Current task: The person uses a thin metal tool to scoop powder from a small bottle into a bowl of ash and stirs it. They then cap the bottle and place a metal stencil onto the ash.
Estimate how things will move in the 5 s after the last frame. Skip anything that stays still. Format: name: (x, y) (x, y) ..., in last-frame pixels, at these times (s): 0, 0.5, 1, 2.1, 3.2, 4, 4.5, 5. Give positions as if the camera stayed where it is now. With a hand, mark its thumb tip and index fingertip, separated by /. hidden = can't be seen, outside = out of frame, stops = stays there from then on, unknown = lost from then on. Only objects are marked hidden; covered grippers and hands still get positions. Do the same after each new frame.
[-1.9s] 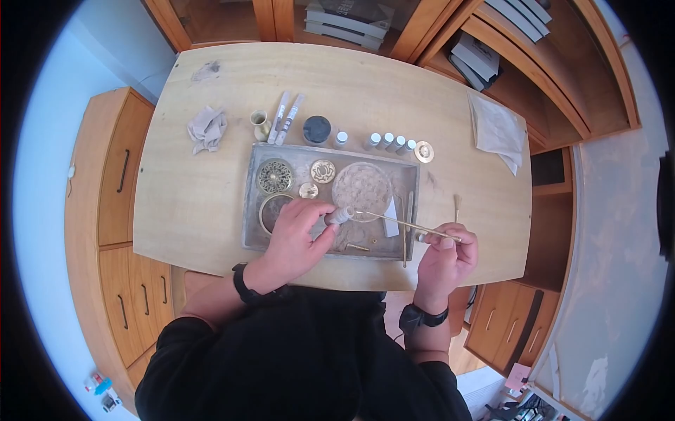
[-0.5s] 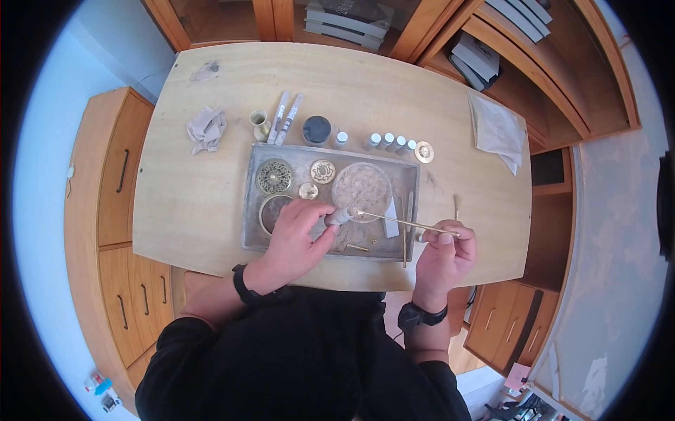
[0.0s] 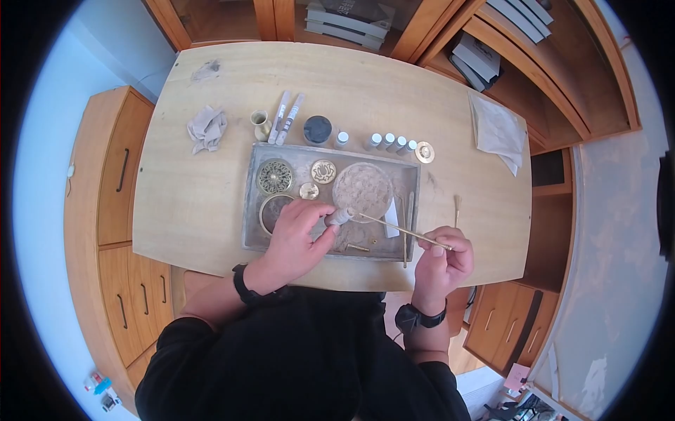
thin brass spoon: (402, 229) (406, 223) (399, 223) (402, 224) (410, 218) (400, 230) (412, 222) (412, 219)
right hand: (435, 243)/(438, 240) (440, 233)/(443, 229) (431, 230)/(431, 228) (437, 236)/(441, 234) (441, 229)/(442, 227) (434, 245)/(438, 243) (445, 237)/(447, 234) (443, 234)/(444, 231)

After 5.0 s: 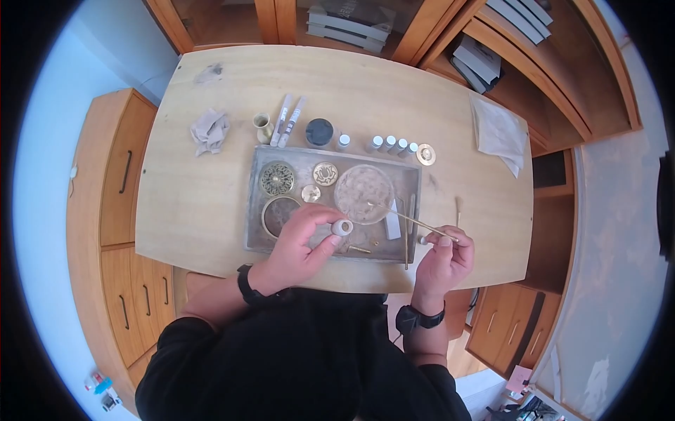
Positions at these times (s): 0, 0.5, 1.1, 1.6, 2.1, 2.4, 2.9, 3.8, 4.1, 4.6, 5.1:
thin brass spoon: (413, 220) (410, 221) (418, 231) (408, 241) (414, 225) (411, 229) (402, 229) (412, 225) (407, 229) stops
right hand: (444, 235)/(445, 232) (440, 232)/(442, 229) (457, 243)/(459, 241) (443, 258)/(449, 254) (450, 238)/(452, 235) (444, 240)/(446, 237) (433, 237)/(436, 234) (454, 239)/(454, 236) (448, 244)/(449, 241) (437, 231)/(438, 229) (437, 234)/(439, 232)

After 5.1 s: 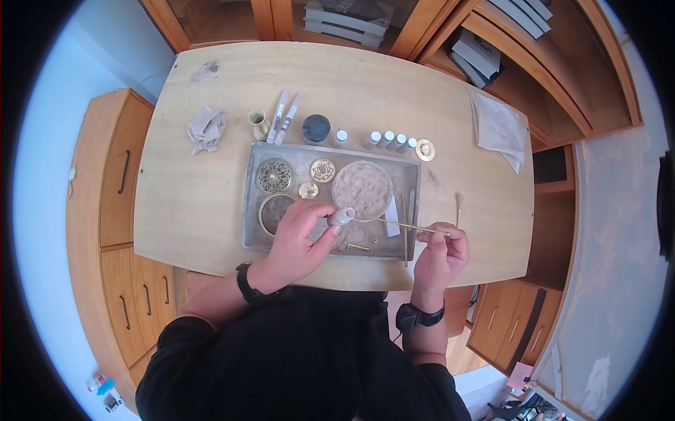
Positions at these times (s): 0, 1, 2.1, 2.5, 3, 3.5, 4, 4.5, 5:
small glass powder bottle: hidden hidden (341, 217) (341, 216) (339, 221) (336, 226) (333, 225) (328, 211) (328, 210)
right hand: (437, 231)/(439, 229) (443, 245)/(447, 242) (429, 236)/(431, 234) (450, 234)/(451, 232) (443, 244)/(445, 242) (448, 239)/(449, 235) (444, 238)/(445, 235) (432, 236)/(435, 234) (423, 227)/(423, 224)

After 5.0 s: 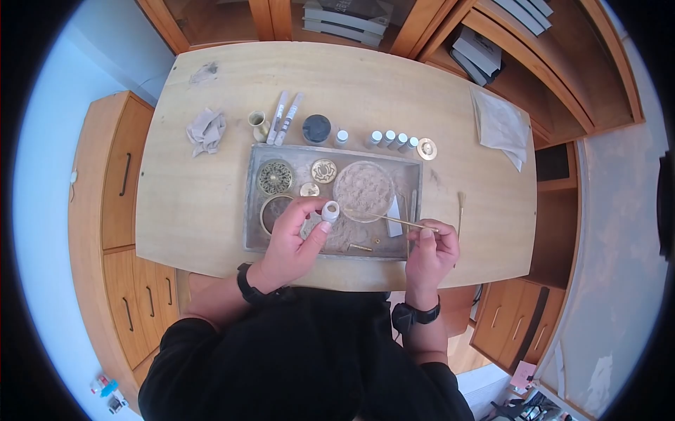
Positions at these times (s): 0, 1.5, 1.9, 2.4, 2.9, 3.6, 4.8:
thin brass spoon: (395, 220) (406, 231) (427, 229) (409, 233) (400, 236) stops
small glass powder bottle: (330, 212) (340, 214) (340, 214) (338, 215) (337, 214) (347, 216) (360, 232)
silver bottle cap: (425, 237) (425, 237) (425, 237) (425, 237) (425, 237) (442, 228) (373, 229)
left hand: (326, 226)/(329, 206) (334, 226)/(334, 208) (333, 227)/(335, 209) (332, 227)/(334, 209) (332, 226)/(333, 210) (339, 231)/(341, 213) (349, 241)/(354, 225)
right hand: (425, 228)/(426, 225) (445, 250)/(449, 247) (448, 257)/(454, 255) (410, 267)/(414, 267) (418, 275)/(422, 267) (432, 235)/(439, 215) (384, 236)/(372, 223)

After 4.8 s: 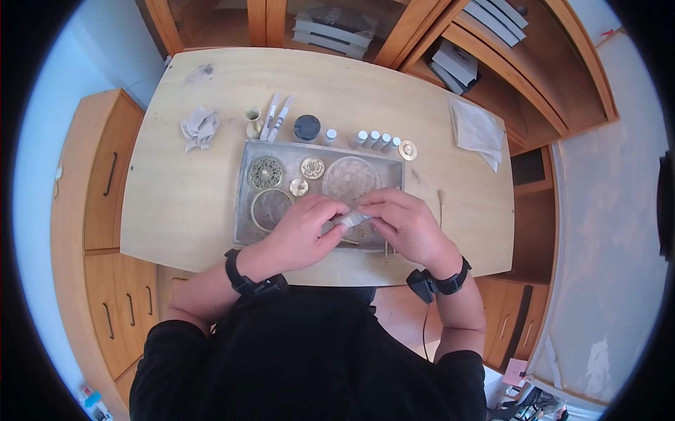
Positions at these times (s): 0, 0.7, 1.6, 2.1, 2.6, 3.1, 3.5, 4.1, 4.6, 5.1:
small glass powder bottle: (350, 220) (350, 224) (347, 223) (345, 224) (343, 223) (353, 161) (350, 130) (348, 137) stops
silver bottle cap: (363, 215) (364, 221) (363, 220) (360, 220) (357, 220) (367, 159) (354, 125) hidden hidden (350, 132)
small glass bottle with white label: (330, 138) (330, 138) (330, 138) (330, 138) (330, 138) (330, 138) (330, 138) (330, 138) (331, 134) (339, 197)
silver bottle cap: (331, 134) (331, 134) (331, 134) (331, 134) (331, 134) (331, 134) (331, 134) (331, 134) (342, 130) (359, 194)
left hand: (340, 230)/(344, 214) (338, 234)/(344, 219) (336, 234)/(343, 216) (334, 234)/(341, 217) (332, 234)/(339, 216) (328, 224)/(324, 197) (315, 233)/(315, 210) (313, 233)/(312, 212) (308, 226)/(304, 200) (329, 225)/(322, 202)
right hand: (373, 222)/(363, 209) (371, 228)/(361, 215) (361, 231)/(365, 216) (362, 231)/(363, 218) (356, 228)/(359, 219) (368, 169)/(376, 164) (354, 133)/(358, 127) (342, 142)/(340, 128) (344, 142)/(344, 130) (356, 198)/(360, 200)

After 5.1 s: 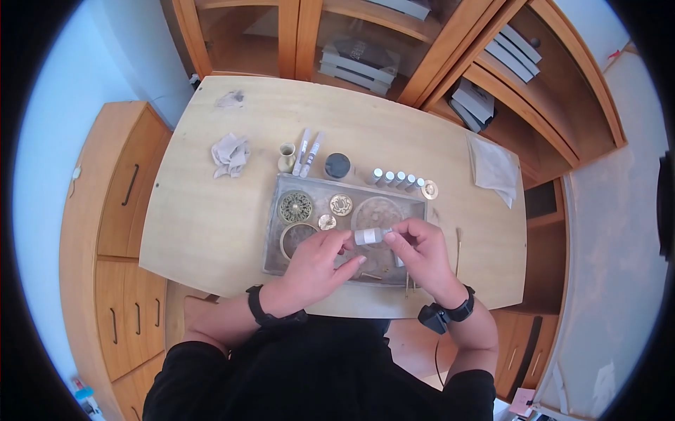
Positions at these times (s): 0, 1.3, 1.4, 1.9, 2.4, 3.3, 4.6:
thin brass spoon: (407, 269) (407, 269) (407, 269) (407, 269) (407, 269) (417, 267) (432, 248)
small glass bottle with white label: (368, 236) (365, 267) (366, 267) (373, 270) (370, 260) (356, 247) (359, 245)
silver bottle cap: (387, 234) (381, 266) (382, 265) (393, 270) (449, 250) (431, 262) (431, 262)
left hand: (357, 261)/(352, 239) (362, 279)/(363, 263) (362, 278)/(364, 263) (369, 281)/(371, 266) (364, 272)/(366, 257) (356, 261)/(356, 245) (352, 258)/(355, 242)
right hand: (384, 237)/(387, 239) (385, 269)/(383, 259) (385, 274)/(382, 261) (393, 277)/(393, 267) (444, 255)/(445, 242) (420, 297)/(415, 282) (448, 255)/(449, 250)

